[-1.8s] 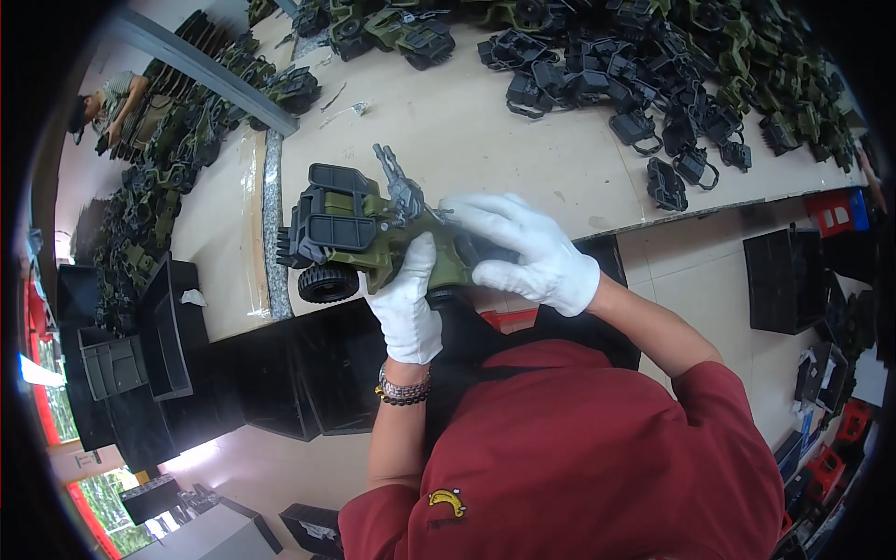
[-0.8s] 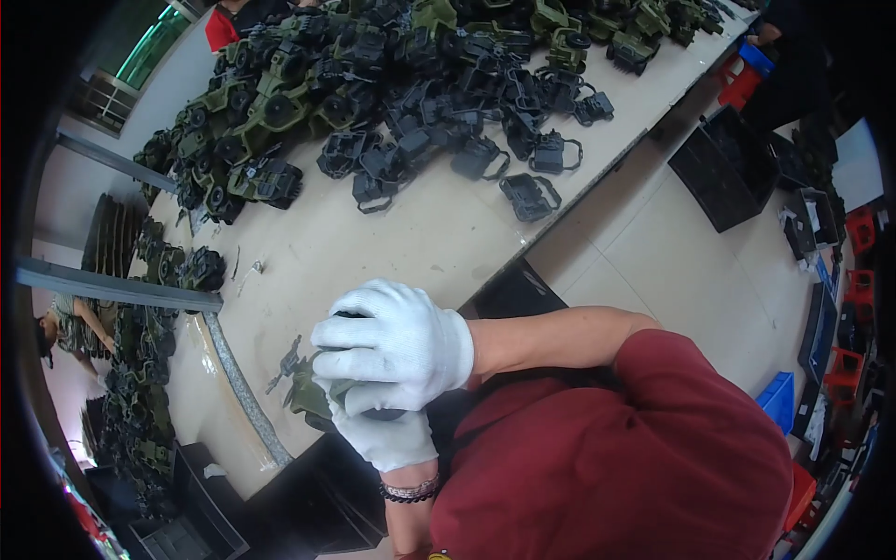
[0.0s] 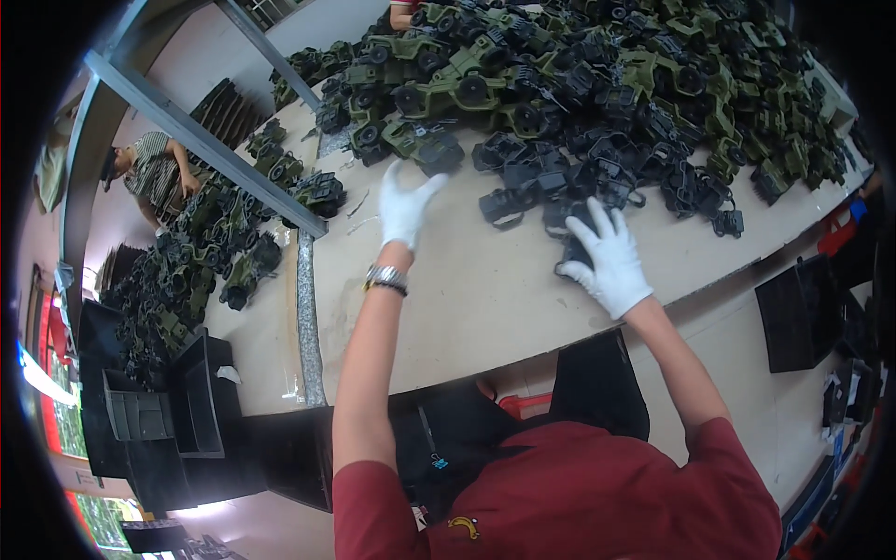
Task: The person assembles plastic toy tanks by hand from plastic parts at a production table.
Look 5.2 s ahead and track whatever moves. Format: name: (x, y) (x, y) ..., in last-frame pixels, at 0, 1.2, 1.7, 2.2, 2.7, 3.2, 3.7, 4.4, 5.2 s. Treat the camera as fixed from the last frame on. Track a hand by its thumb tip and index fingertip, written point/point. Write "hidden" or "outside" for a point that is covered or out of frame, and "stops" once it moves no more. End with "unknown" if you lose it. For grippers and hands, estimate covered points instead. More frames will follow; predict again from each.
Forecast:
green toy military vehicle: (423, 144) (380, 311) (373, 313) (373, 305) (393, 338) (397, 342) (406, 353) (320, 328) hidden
green toy military vehicle: hidden hidden hidden hidden hidden hidden hidden (439, 140) (415, 149)
black plastic seat part: (577, 252) (511, 302) (396, 247) (421, 313) (477, 338) (481, 350) (479, 365) (344, 290) hidden
left hand: (436, 177)/(397, 161) (343, 347)/(334, 341) (370, 326)/(375, 313) (395, 311)/(386, 290) (439, 340)/(415, 318) (443, 348)/(418, 326) (419, 345)/(423, 323) (287, 311)/(319, 295) (433, 295)/(428, 272)
right hand: (566, 269)/(575, 219) (534, 298)/(494, 283) (397, 283)/(383, 246) (419, 337)/(397, 278) (461, 362)/(450, 292) (472, 385)/(455, 308) (471, 416)/(453, 308) (419, 268)/(396, 208) (461, 132)/(452, 112)

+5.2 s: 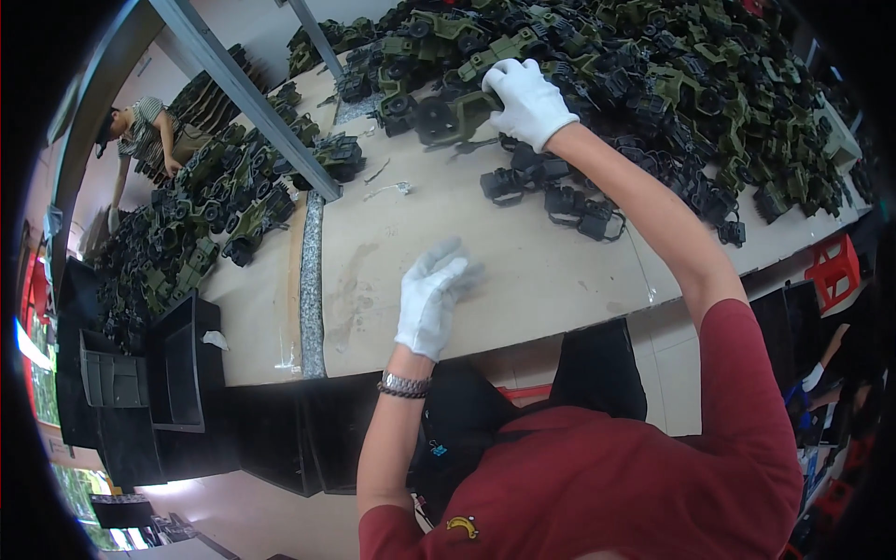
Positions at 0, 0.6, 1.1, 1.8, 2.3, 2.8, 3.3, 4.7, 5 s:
green toy military vehicle: (459, 115) (430, 293) (415, 305) (413, 306) (401, 296) (426, 304) (470, 321) (376, 353) (299, 332)
black plastic seat part: (504, 185) (499, 179) (497, 236) (496, 245) (504, 264) (514, 289) (527, 323) (419, 323) (323, 301)
left hand: (459, 261)/(450, 240) (421, 282)/(426, 268) (395, 288)/(412, 275) (366, 289)/(398, 277) (363, 288)/(371, 274) (385, 283)/(393, 271) (462, 313)/(454, 291) (381, 339)/(416, 311) (293, 320)/(322, 295)
right hand: (502, 108)/(496, 88) (484, 205)/(486, 180) (498, 245)/(479, 219) (493, 226)/(486, 223) (482, 284)/(485, 268) (484, 314)/(491, 288) (518, 346)/(508, 287) (425, 387)/(413, 332) (335, 355)/(315, 278)

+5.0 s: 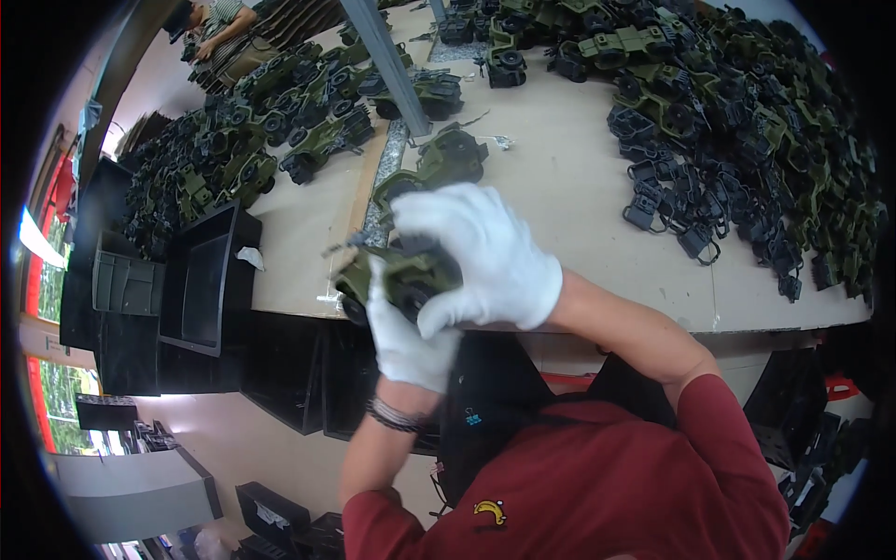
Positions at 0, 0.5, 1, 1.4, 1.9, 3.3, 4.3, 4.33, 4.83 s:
green toy military vehicle: (431, 168) (452, 196) (519, 295) (513, 305) (525, 295) (567, 302) hidden hidden hidden
green toy military vehicle: hidden hidden hidden hidden hidden hidden (725, 63) (719, 57) (583, 363)
black plastic seat part: (644, 210) (644, 210) (644, 210) (630, 212) (617, 244) (624, 286) hidden hidden hidden
left hand: (357, 258)/(396, 236) (308, 200)/(334, 200) (475, 277)/(521, 244) (485, 288)/(543, 250) (513, 276)/(533, 259) (529, 290)/(559, 270) (476, 180)/(470, 172) (497, 185)/(491, 178) (582, 390)/(603, 334)
right hand: (419, 313)/(413, 217) (472, 191)/(459, 182) (588, 290)/(569, 280) (638, 222)/(629, 201) (605, 266)/(616, 226) (580, 365)/(637, 293) (741, 86)/(754, 68) (746, 90)/(754, 68) (622, 225)/(613, 178)

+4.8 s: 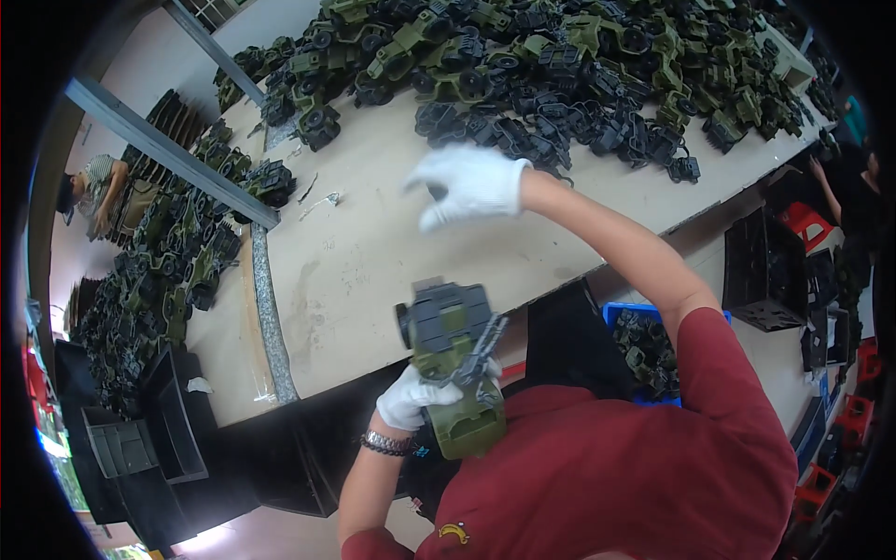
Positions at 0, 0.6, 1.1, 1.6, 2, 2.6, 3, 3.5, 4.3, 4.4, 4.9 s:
green toy military vehicle: (455, 367) (380, 353) (357, 352) (359, 355) (355, 341) (354, 300) (127, 283) hidden hidden hidden hidden
green toy military vehicle: hidden hidden hidden hidden hidden (442, 72) (442, 72) (411, 60) (363, 288) (354, 283) (386, 304)
black plastic seat part: (440, 188) (448, 222) (444, 249) (441, 337) (439, 327) (369, 266) hidden hidden hidden hidden hidden
black plastic seat part: hidden hidden hidden hidden (506, 173) (506, 173) (506, 173) (506, 173) (481, 192) (465, 210) (468, 217)
left hand: (452, 393)/(474, 328) (351, 353)/(381, 310) (345, 350)/(356, 326) (376, 345)/(355, 327) (374, 336)/(355, 315) (350, 298)/(372, 272) (103, 303)/(128, 292) (303, 217)/(282, 195) (353, 279)/(359, 261) (342, 269)/(350, 255) (359, 291)/(374, 266)
right hand: (440, 225)/(417, 187) (457, 251)/(426, 242) (447, 290)/(415, 250) (440, 372)/(402, 316) (450, 380)/(402, 302) (374, 332)/(339, 247) (461, 103)/(474, 70) (450, 44)/(456, 35) (485, 193)/(468, 179) (476, 202)/(453, 197) (473, 218)/(481, 204)

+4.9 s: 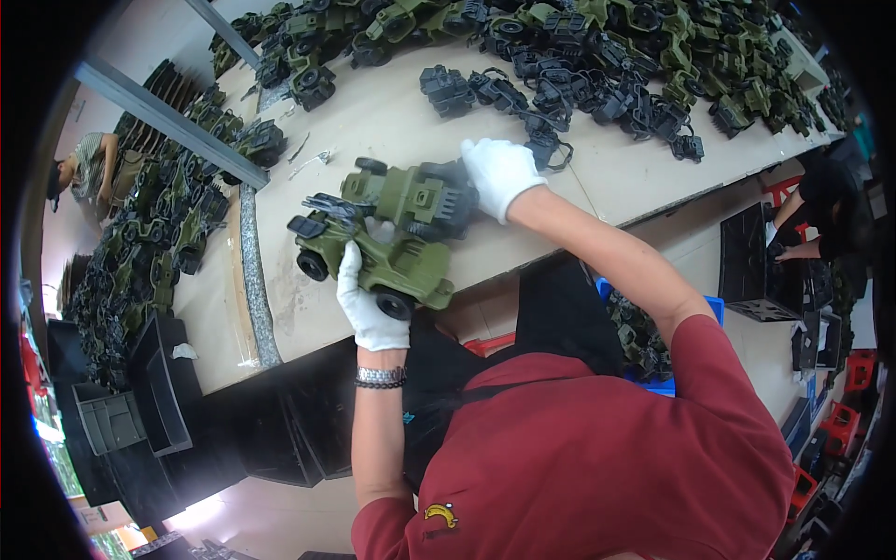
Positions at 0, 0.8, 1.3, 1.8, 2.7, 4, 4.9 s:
green toy military vehicle: (372, 260) (314, 289) (330, 295) (327, 285) (294, 315) hidden hidden
green toy military vehicle: (406, 196) (406, 196) (406, 196) (406, 196) (406, 196) (328, 225) (415, 323)
black plastic seat part: (462, 175) (482, 170) (433, 289) (439, 286) (311, 283) hidden hidden
black plastic seat part: hidden hidden hidden hidden hidden (457, 187) (407, 188)
left hand: (344, 247)/(362, 221) (281, 296)/(297, 254) (316, 305)/(347, 257) (352, 289)/(341, 259) (233, 309)/(273, 276) (302, 226)/(325, 196) (374, 275)/(435, 255)
right hand: (468, 176)/(476, 163) (475, 201)/(458, 155) (437, 329)/(404, 250) (447, 327)/(405, 255) (421, 348)/(375, 231) (470, 204)/(470, 159) (428, 203)/(402, 167)

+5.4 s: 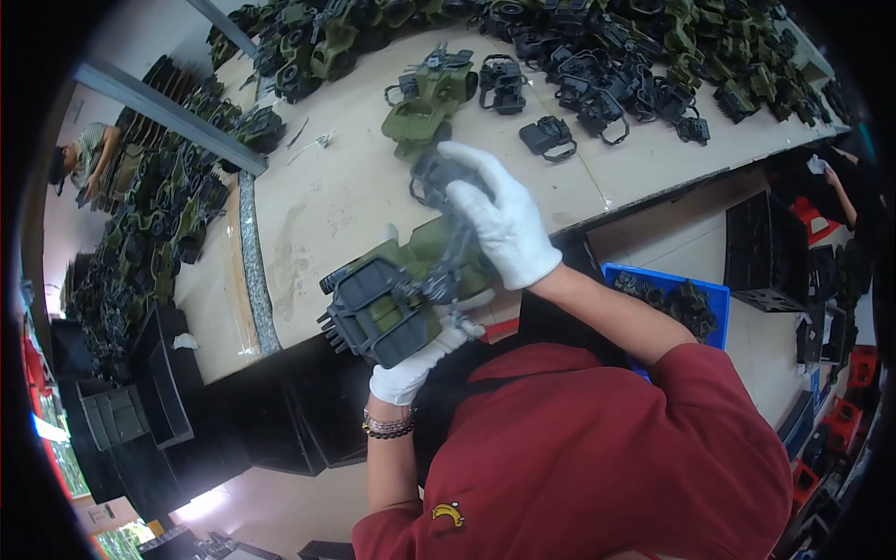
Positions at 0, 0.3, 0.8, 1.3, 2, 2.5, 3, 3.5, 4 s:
green toy military vehicle: (406, 287) (386, 254) (376, 266) (371, 228) (375, 254) (366, 232) (371, 273) (133, 261) hidden
green toy military vehicle: (427, 101) (427, 101) (427, 101) (427, 101) (427, 101) (427, 101) (427, 101) (427, 101) (445, 82)
black plastic seat part: (451, 178) (512, 145) (507, 184) (473, 218) (469, 257) (458, 248) (414, 232) hidden hidden
left hand: (438, 303)/(442, 275) (391, 263)/(389, 258) (347, 285)/(372, 247) (380, 230)/(391, 204) (407, 260)/(388, 235) (383, 233)/(388, 213) (359, 267)/(399, 238) (98, 308)/(116, 278) (319, 208)/(326, 199)
right hand: (453, 187)/(447, 154) (501, 147)/(508, 119) (518, 220)/(488, 180) (463, 247)/(444, 169) (468, 316)/(429, 212) (462, 320)/(419, 200) (412, 307)/(403, 243) (429, 167)/(432, 121) (448, 120)/(459, 93)

